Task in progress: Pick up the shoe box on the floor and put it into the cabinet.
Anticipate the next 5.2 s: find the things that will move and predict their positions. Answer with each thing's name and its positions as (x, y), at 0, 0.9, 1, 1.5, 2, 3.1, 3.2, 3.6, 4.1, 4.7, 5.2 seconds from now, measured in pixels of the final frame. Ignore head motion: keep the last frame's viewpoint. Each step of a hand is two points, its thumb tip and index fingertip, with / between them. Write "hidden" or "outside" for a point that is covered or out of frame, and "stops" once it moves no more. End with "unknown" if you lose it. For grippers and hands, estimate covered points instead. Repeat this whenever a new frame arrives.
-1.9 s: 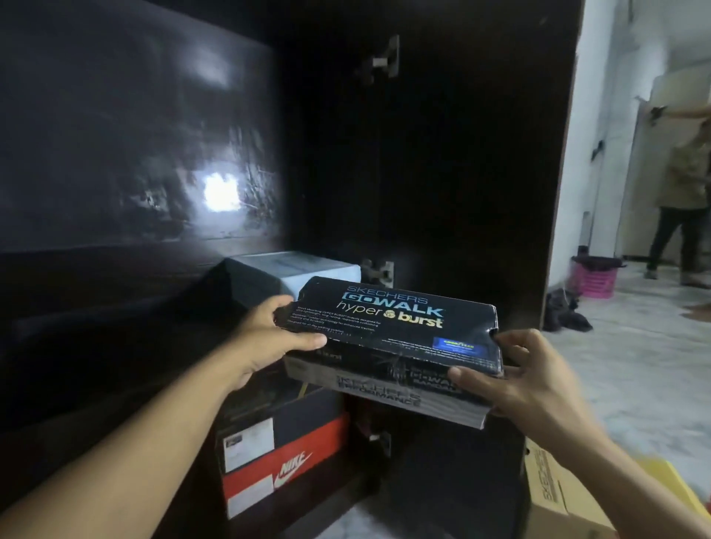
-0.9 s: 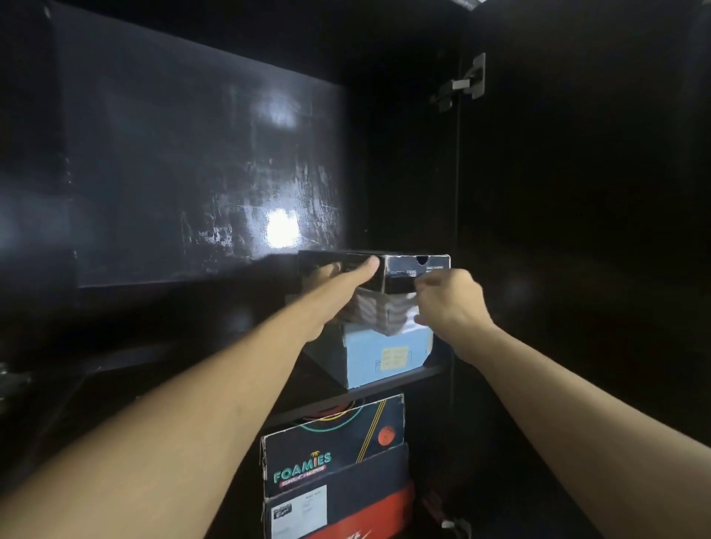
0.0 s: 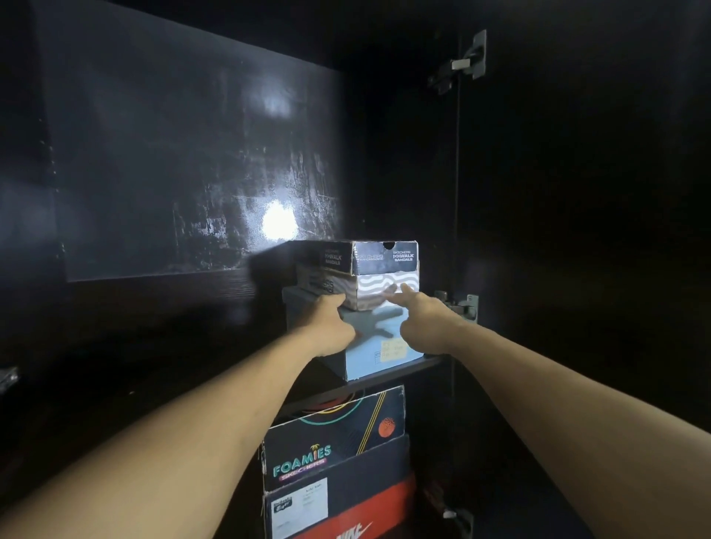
plain brown cardboard shoe box: hidden hidden hidden hidden hidden hidden hidden hidden outside (487, 229) (405, 209)
left hand: (353, 331)/(347, 295) outside outside unknown
right hand: (412, 320)/(387, 287) outside unknown

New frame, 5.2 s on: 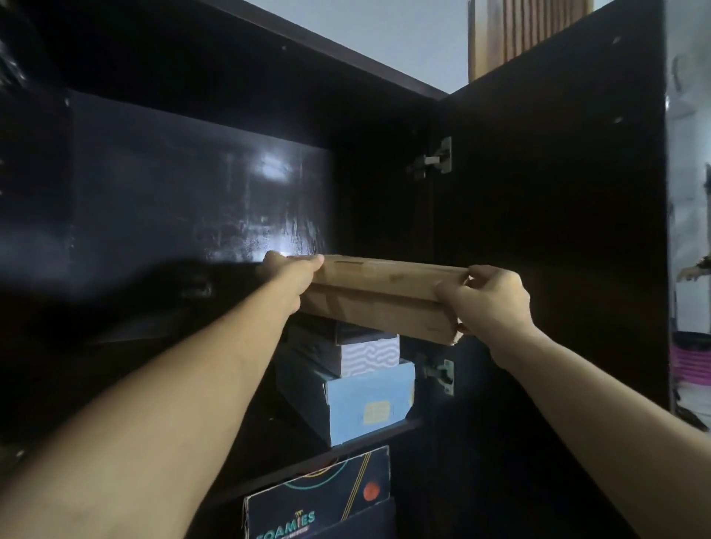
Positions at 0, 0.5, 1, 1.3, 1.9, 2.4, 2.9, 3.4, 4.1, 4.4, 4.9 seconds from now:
plain brown cardboard shoe box: (380, 297) (369, 286) (356, 283) stops
left hand: (322, 253)/(288, 256) (371, 274)/(333, 255) (349, 308)/(317, 274) (355, 316)/(314, 286) outside/(586, 489) outside outside outside unknown
right hand: (439, 283)/(455, 272) (416, 290)/(407, 272) (408, 313)/(405, 274) (422, 320)/(425, 294) (704, 503)/(705, 504) outside unknown

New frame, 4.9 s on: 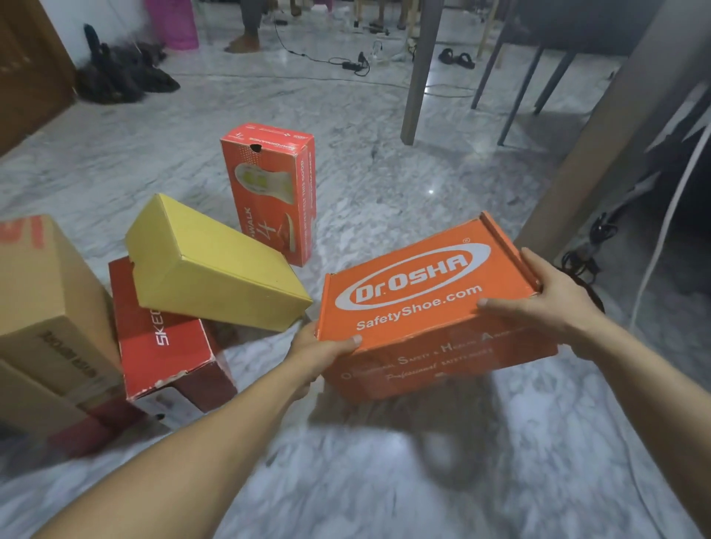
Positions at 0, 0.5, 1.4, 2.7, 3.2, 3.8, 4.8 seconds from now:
orange Dr. OSHA shoe box: (433, 311) (378, 318) hidden hidden hidden hidden hidden
left hand: (361, 335)/(343, 324) (292, 336)/(266, 307) unknown
right hand: (475, 301)/(510, 251) (481, 277)/(499, 217) unknown

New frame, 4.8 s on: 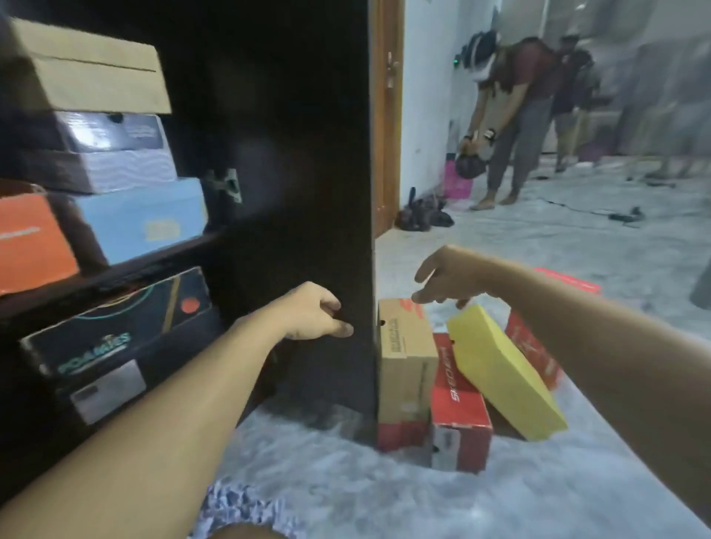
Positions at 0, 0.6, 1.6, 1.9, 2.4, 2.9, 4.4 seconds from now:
yellow Lace Lynelle shoe box: (503, 372) (518, 357) (542, 368) (561, 387) (684, 479) (667, 522) (442, 357)
left hand: (355, 334)/(339, 310) (490, 360)/(477, 355) (500, 382)/(495, 351) (511, 396)/(507, 377) (591, 418)/(582, 429) (583, 453)/(551, 435) (354, 334)/(333, 306)
right hand: (412, 299)/(417, 281) (557, 373)/(564, 368) (536, 378)/(572, 328) (589, 342)/(598, 361) outside outside (499, 370)/(526, 341)

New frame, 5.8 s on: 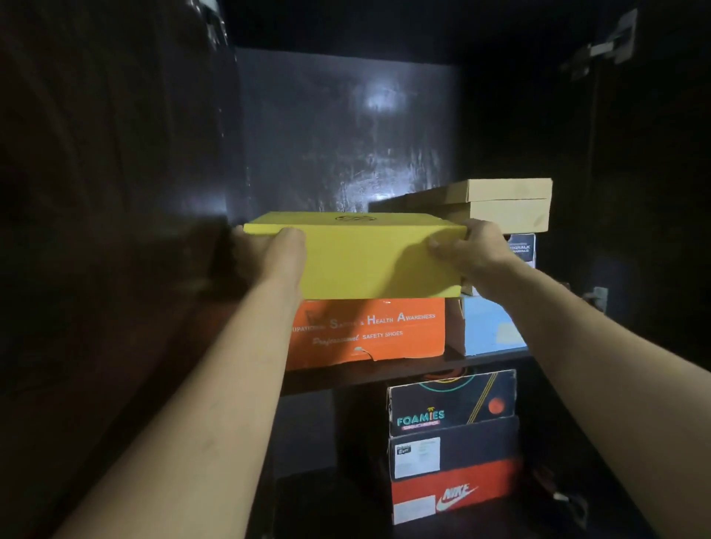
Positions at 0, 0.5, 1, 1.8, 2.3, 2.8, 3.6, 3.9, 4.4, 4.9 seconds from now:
yellow Lace Lynelle shoe box: (355, 256) (347, 264) (346, 262) (333, 256) stops
left hand: (299, 235)/(267, 221) (305, 270)/(278, 247) (307, 269)/(259, 245) (548, 391)/(521, 358) outside outside outside outside outside outside
right hand: (428, 246)/(445, 235) (416, 256)/(431, 236) (427, 271)/(423, 266) (593, 375)/(592, 360) outside outside unknown

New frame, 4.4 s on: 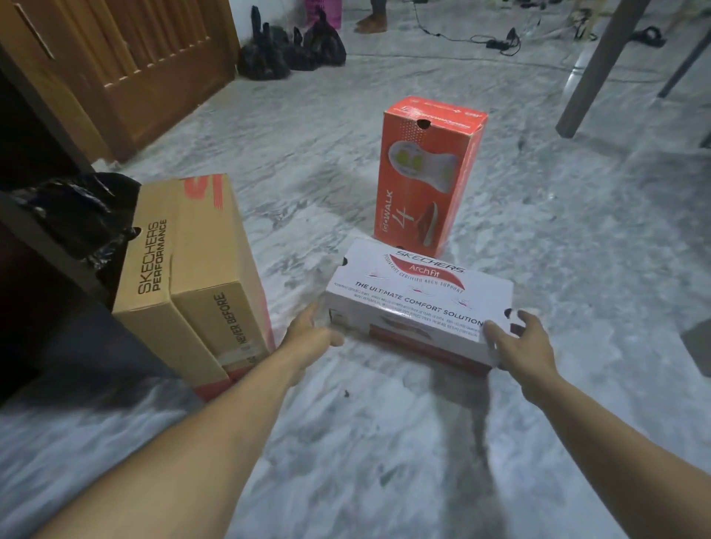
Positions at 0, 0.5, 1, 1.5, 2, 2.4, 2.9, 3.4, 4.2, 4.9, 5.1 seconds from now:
red and white Skechers Arch Fit shoe box: (420, 302) (435, 319) (475, 269) hidden hidden hidden hidden hidden hidden hidden hidden
left hand: (340, 340)/(321, 299) (354, 330)/(351, 301) (351, 275)/(301, 228) unknown
right hand: (483, 322)/(515, 310) (487, 331)/(523, 309) (575, 266)/(616, 216) unknown

